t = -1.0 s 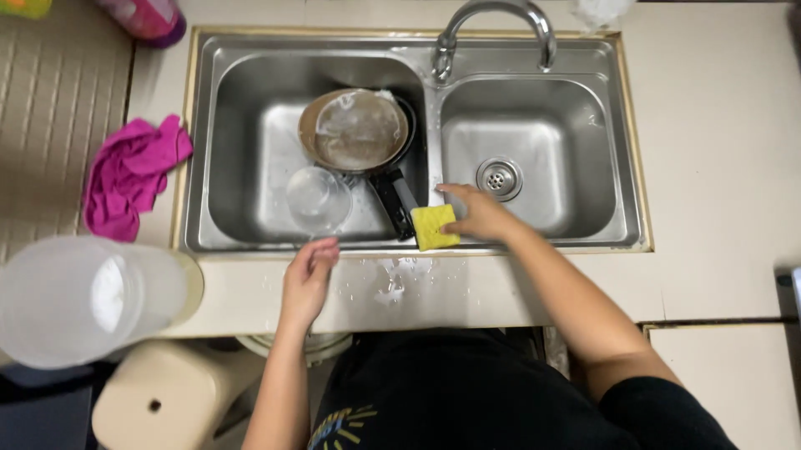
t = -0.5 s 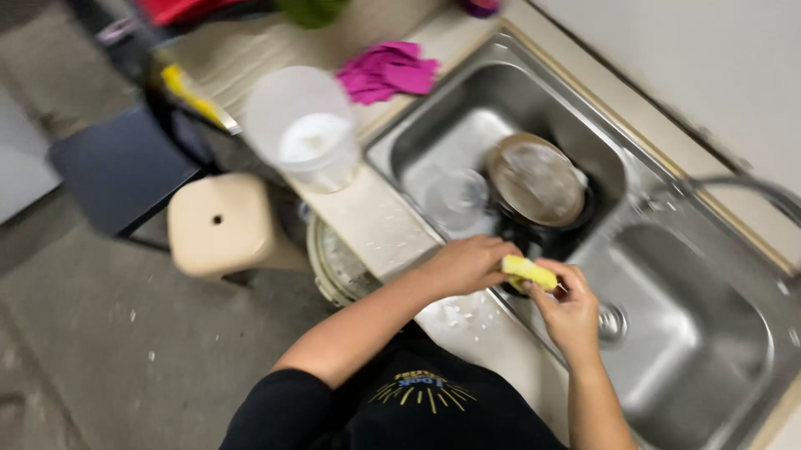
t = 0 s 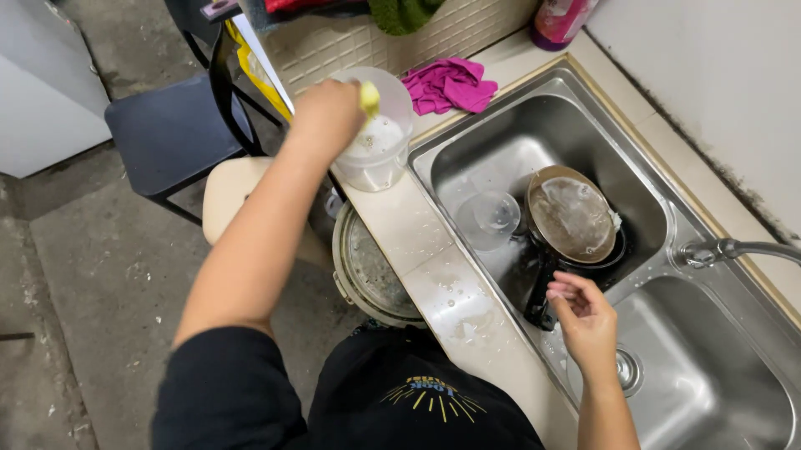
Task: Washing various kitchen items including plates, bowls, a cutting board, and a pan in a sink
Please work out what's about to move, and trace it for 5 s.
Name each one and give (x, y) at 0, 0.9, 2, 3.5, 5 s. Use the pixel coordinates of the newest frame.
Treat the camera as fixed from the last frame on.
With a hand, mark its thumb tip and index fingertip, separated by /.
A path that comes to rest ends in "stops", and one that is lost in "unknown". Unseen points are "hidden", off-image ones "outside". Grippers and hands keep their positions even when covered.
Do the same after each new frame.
yellow sponge: (368, 99) (447, 79) (650, 360) (622, 279) (547, 308)
brown frying pan with black handle: (571, 216) (571, 216) (572, 217) (655, 242) (621, 295)
left hand: (361, 106)/(348, 100) (439, 88)/(428, 76) (551, 270)/(547, 276) (547, 312)/(545, 304) (522, 330)/(520, 327)
right hand: (553, 292)/(557, 275) (564, 297)/(572, 277) (648, 356)/(660, 356) (602, 299)/(605, 282) (551, 314)/(551, 302)

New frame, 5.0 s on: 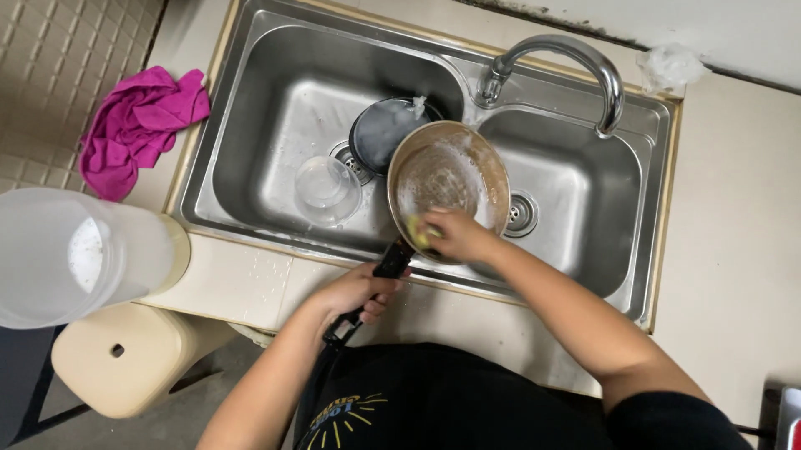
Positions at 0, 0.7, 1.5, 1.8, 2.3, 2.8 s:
yellow sponge: (422, 231) (447, 192) (477, 173) (416, 128) (479, 220) (438, 235)
left hand: (402, 285)/(398, 284) (392, 259)/(394, 261) (391, 255)/(390, 257) (391, 258)/(394, 261) (390, 259)/(393, 259) (386, 257)/(382, 263)
right hand: (429, 233)/(420, 223) (452, 205)/(446, 190) (484, 183)/(483, 184) (411, 155)/(410, 155) (479, 223)/(480, 220) (456, 252)/(431, 244)

